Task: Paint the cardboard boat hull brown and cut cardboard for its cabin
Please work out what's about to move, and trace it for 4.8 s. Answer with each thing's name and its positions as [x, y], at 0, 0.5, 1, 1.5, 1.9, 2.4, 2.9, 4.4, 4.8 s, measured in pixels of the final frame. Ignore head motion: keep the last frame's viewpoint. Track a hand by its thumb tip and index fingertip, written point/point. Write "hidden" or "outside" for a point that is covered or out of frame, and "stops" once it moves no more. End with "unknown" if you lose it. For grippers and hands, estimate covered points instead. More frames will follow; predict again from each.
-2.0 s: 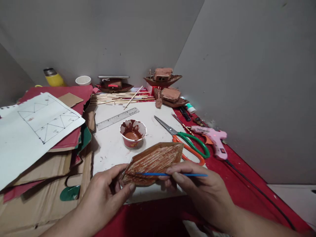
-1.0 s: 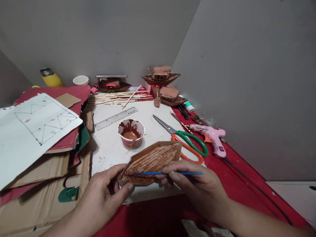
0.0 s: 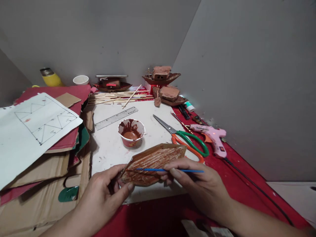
brown cardboard boat hull: [153, 165] [153, 165] [153, 165] [152, 165] [152, 165] [152, 166] [152, 166] [151, 169] [145, 177]
thin blue paintbrush: [168, 170] [168, 177] [172, 163] [179, 166] [174, 169] [176, 169] [182, 165] [174, 181] [170, 175]
left hand: [130, 184]/[132, 174] [130, 182]/[133, 174] [130, 181]/[133, 173] [130, 181]/[133, 176] [130, 182]/[132, 172] [130, 182]/[133, 171] [130, 181]/[134, 173] [125, 172]/[130, 164] [129, 169]/[134, 165]
right hand: [169, 170]/[162, 173] [169, 175]/[161, 179] [172, 162]/[166, 164] [178, 167]/[170, 167] [177, 171]/[168, 168] [178, 170]/[171, 168] [183, 164]/[175, 164] [179, 182]/[170, 182] [173, 175]/[164, 178]

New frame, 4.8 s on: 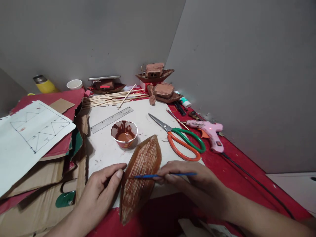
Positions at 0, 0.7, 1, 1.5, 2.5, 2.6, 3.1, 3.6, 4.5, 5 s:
brown cardboard boat hull: [140, 178] [144, 182] [143, 182] [139, 183] [144, 191] [146, 191] [148, 190] stops
thin blue paintbrush: [162, 176] [168, 170] [169, 172] [172, 165] [182, 166] [177, 163] [177, 162] [177, 162] [180, 162] [179, 165]
left hand: [123, 171]/[129, 166] [126, 175]/[134, 171] [125, 173]/[130, 163] [126, 173]/[128, 162] [141, 164]/[139, 161] [142, 163]/[140, 158] [138, 163]/[139, 158] stops
right hand: [166, 175]/[157, 179] [171, 169]/[162, 176] [173, 169]/[164, 177] [174, 165]/[164, 170] [184, 161]/[177, 173] [181, 160]/[172, 169] [179, 159]/[167, 163] [180, 158]/[170, 165] [184, 162]/[172, 169] [184, 162]/[171, 167]

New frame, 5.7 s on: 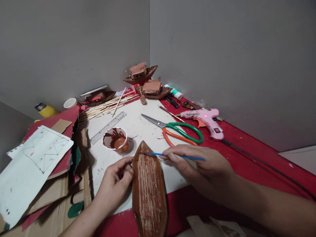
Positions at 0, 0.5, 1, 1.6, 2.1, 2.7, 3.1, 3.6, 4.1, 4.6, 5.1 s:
thin blue paintbrush: [172, 156] [171, 157] [170, 157] [168, 159] [184, 142] [128, 131] [122, 132] [121, 132] [167, 150] [172, 145] [146, 140]
left hand: [135, 167]/[138, 160] [135, 167]/[137, 161] [136, 167]/[139, 161] [135, 167]/[138, 161] [135, 168]/[138, 161] [134, 174]/[143, 166] stops
right hand: [172, 153]/[164, 158] [171, 154]/[163, 160] [172, 156]/[164, 162] [170, 156]/[162, 163] [182, 142]/[179, 143] [126, 132]/[125, 136] [120, 133]/[116, 135] [123, 134]/[116, 136] [165, 149]/[163, 152] [172, 144]/[168, 147] unknown

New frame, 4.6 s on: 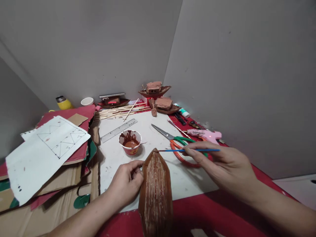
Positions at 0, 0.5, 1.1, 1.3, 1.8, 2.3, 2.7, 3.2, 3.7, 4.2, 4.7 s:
thin blue paintbrush: [188, 151] [165, 143] [142, 135] [143, 135] [152, 130] [192, 152] [187, 152] [181, 159] [190, 152] [188, 159] [185, 159]

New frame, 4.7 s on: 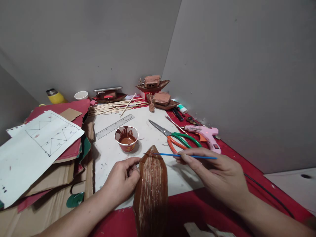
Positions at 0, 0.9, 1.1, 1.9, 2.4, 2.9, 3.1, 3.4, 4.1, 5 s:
thin blue paintbrush: [183, 156] [186, 163] [176, 169] [179, 164] [185, 165] [177, 177] [194, 164] [204, 161] [189, 150] [137, 136]
right hand: [181, 157]/[178, 157] [187, 165]/[180, 165] [179, 169]/[174, 174] [181, 165]/[176, 167] [185, 165]/[180, 166] [179, 174]/[176, 180] [192, 164]/[187, 165] [199, 161]/[194, 161] [191, 152]/[182, 150] [129, 155]/[121, 122]

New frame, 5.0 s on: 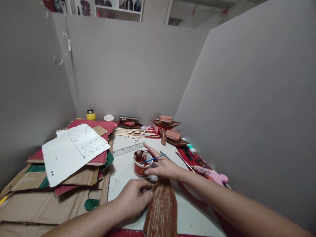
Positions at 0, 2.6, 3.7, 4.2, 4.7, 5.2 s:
brown cardboard boat hull: [161, 214] [162, 209] [141, 213] outside outside outside
paper cup of brown paint: [143, 163] [154, 134] [155, 131] stops
left hand: [153, 195]/[157, 197] [151, 193]/[157, 196] [145, 166]/[149, 175] [153, 176]/[171, 202] unknown
right hand: [145, 173]/[141, 144] [151, 131]/[152, 129] [154, 173]/[154, 177] [154, 185]/[153, 188] [157, 184]/[151, 178] [156, 186]/[150, 181]

